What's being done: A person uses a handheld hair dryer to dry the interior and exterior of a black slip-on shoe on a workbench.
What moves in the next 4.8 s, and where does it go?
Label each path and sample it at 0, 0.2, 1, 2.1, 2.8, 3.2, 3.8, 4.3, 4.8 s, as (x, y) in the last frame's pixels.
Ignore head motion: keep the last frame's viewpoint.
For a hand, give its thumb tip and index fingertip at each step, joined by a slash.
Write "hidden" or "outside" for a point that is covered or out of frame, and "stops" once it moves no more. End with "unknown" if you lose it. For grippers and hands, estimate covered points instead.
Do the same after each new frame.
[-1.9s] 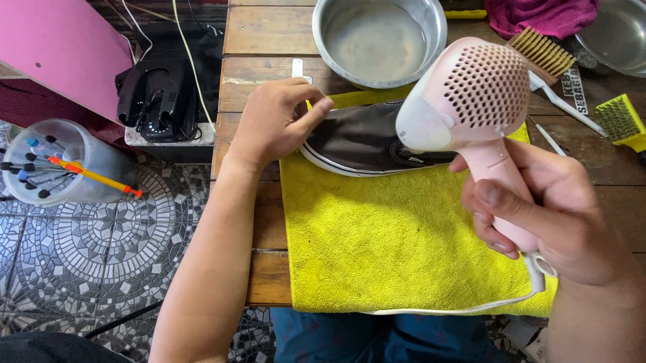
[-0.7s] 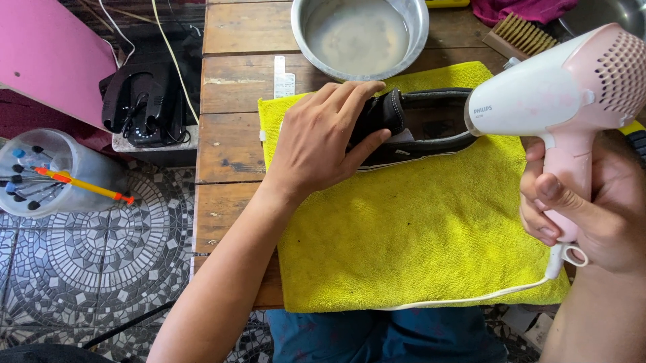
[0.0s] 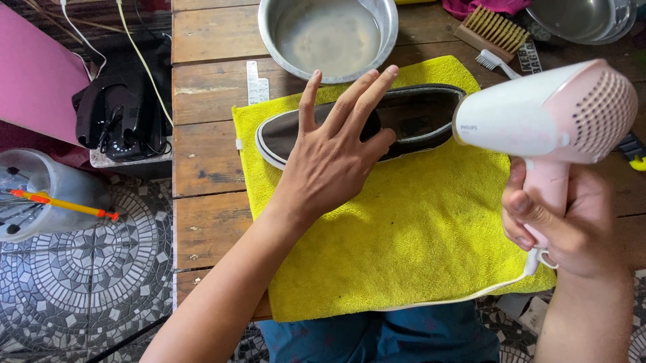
pink and white hair dryer: (548, 126) (478, 198) (425, 260) (424, 249) (426, 243) (399, 266) (427, 271) (521, 197) (496, 99)
left hand: (380, 134)/(380, 141) (381, 134)/(384, 147) (395, 154)/(438, 128) (412, 136)/(402, 129) (404, 138)/(394, 114) (367, 113)/(395, 111) (386, 116)/(384, 119) (292, 80)/(293, 85) (353, 157)/(327, 99)
right hand: (509, 197)/(511, 180) (474, 251)/(500, 241) (462, 279)/(461, 264) (461, 264)/(480, 260) (466, 265)/(476, 251) (443, 272)/(467, 279) (468, 279)/(489, 278) (477, 255)/(485, 235) (473, 168)/(474, 158)

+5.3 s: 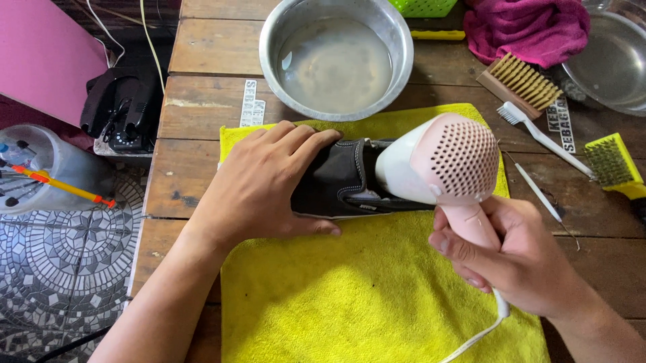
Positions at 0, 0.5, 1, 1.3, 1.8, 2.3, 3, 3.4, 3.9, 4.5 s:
pink and white hair dryer: (447, 171) (447, 190) (450, 189) (450, 192) (450, 199) (458, 207) (438, 223) (399, 223) (389, 219) (387, 218)
left hand: (343, 237)/(336, 136) (343, 238)/(334, 133) (343, 229)/(334, 140) (346, 225)/(333, 151) (342, 229)/(325, 158) (357, 223)/(341, 137) (358, 210)/(351, 142) (358, 205)/(352, 137) stops
right hand: (435, 242)/(442, 240) (430, 242)/(435, 241) (429, 241)/(430, 245) (429, 243)/(433, 251) (432, 257)/(434, 254) (437, 268)/(437, 258) (421, 272)/(482, 291) (418, 273)/(436, 261) (415, 271)/(418, 244) (409, 278)/(413, 246)

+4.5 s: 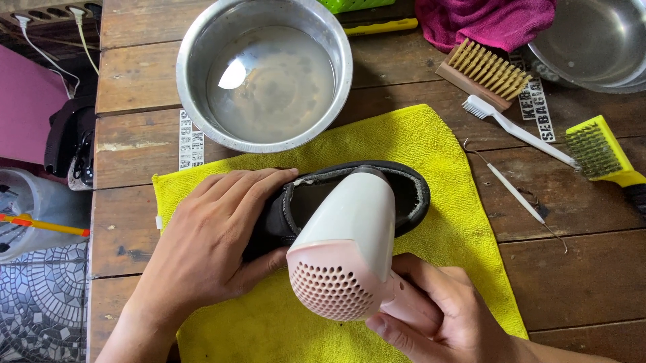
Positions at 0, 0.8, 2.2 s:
pink and white hair dryer: (346, 252) (341, 241) (377, 250)
black slip-on shoe: (296, 209) (288, 199) (294, 229)
left hand: (301, 250)/(294, 175) (299, 246)/(296, 174) (302, 245)/(301, 189)
right hand: (373, 323)/(378, 281) (365, 352)/(343, 285) outside/(362, 309)

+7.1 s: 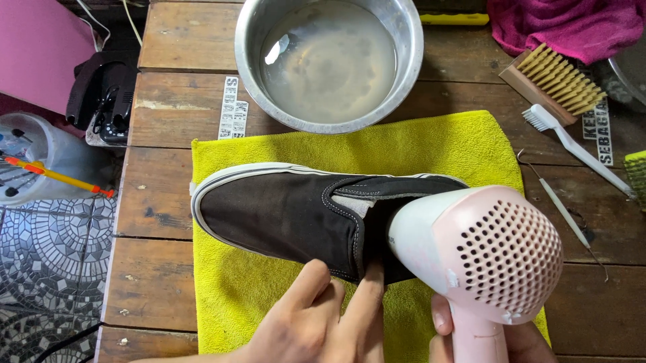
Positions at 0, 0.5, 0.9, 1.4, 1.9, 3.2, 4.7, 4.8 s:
pink and white hair dryer: hidden hidden hidden (504, 259) (476, 234) (451, 241) (256, 299) (221, 299)
black slip-on shoe: (338, 222) (338, 220) (337, 223) (343, 207) (330, 230) (328, 235) (344, 240) (332, 236)
left hand: (370, 308)/(352, 299) (408, 331)/(366, 287) (383, 293)/(365, 296) (383, 278)/(359, 268) (358, 246)/(348, 164) (362, 289)/(354, 167) (264, 190)/(276, 160) (268, 190)/(276, 163)

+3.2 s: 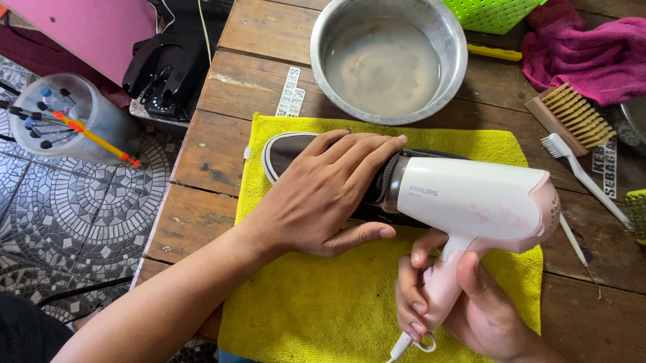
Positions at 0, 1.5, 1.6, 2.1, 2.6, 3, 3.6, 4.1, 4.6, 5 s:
pink and white hair dryer: (474, 210) (318, 221) (289, 218) (307, 183) (313, 177) (283, 170) (282, 176) (313, 167) (283, 174) (284, 174)
black slip-on shoe: (378, 187) (386, 198) (375, 196) (382, 194) stops
left hand: (398, 235)/(403, 142) (319, 156)/(330, 135) (320, 158)/(329, 138) (312, 150)/(281, 160) (269, 82)/(309, 133) (236, 67)/(313, 116) (245, 71)/(298, 112) (243, 73)/(301, 124) (251, 73)/(301, 112) (249, 71)/(301, 119)
right hand: (470, 263)/(417, 268) (310, 304)/(308, 291) (283, 297)/(289, 283) (286, 256)/(295, 240) (292, 250)/(299, 237) (273, 233)/(282, 243) (269, 239)/(279, 247) (284, 235)/(295, 232) (266, 233)/(275, 239) (265, 234)/(276, 238)

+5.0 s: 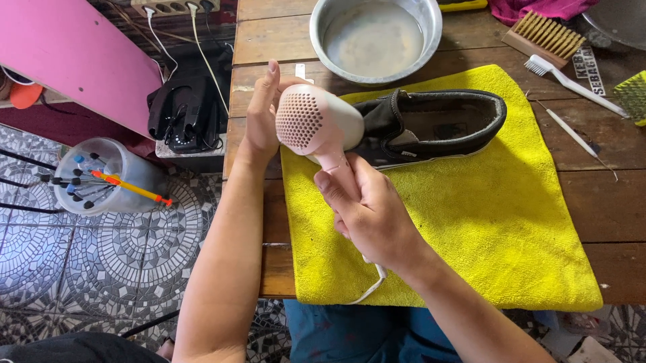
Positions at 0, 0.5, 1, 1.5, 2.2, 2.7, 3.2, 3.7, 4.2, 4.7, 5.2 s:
pink and white hair dryer: (319, 128) (341, 122) (349, 132) (423, 141) (490, 138) (484, 119) (555, 111) (483, 97) (538, 72) (475, 141) (439, 156)
black slip-on shoe: (400, 128) (400, 128) (407, 129) (367, 137) (390, 130) (390, 132) (396, 132) (397, 133) (408, 119) (408, 108) (403, 118)
left hand: (273, 63)/(317, 95) (276, 66)/(331, 96) (332, 114)/(311, 126) (372, 129)/(371, 99) (412, 149)/(388, 96) (411, 153)/(394, 88) (409, 159)/(420, 99) (414, 157)/(410, 86) (418, 153)/(414, 83) (417, 143)/(399, 81) (408, 157)/(399, 96)
right hand: (317, 175)/(323, 184) (328, 178)/(339, 182) (341, 186)/(346, 180) (399, 222)/(408, 206) (461, 196)/(450, 198) (459, 176)/(447, 180) (545, 166)/(519, 174) (467, 158)/(469, 179) (518, 140)/(515, 159) (473, 184)/(540, 173) (457, 189)/(497, 191)

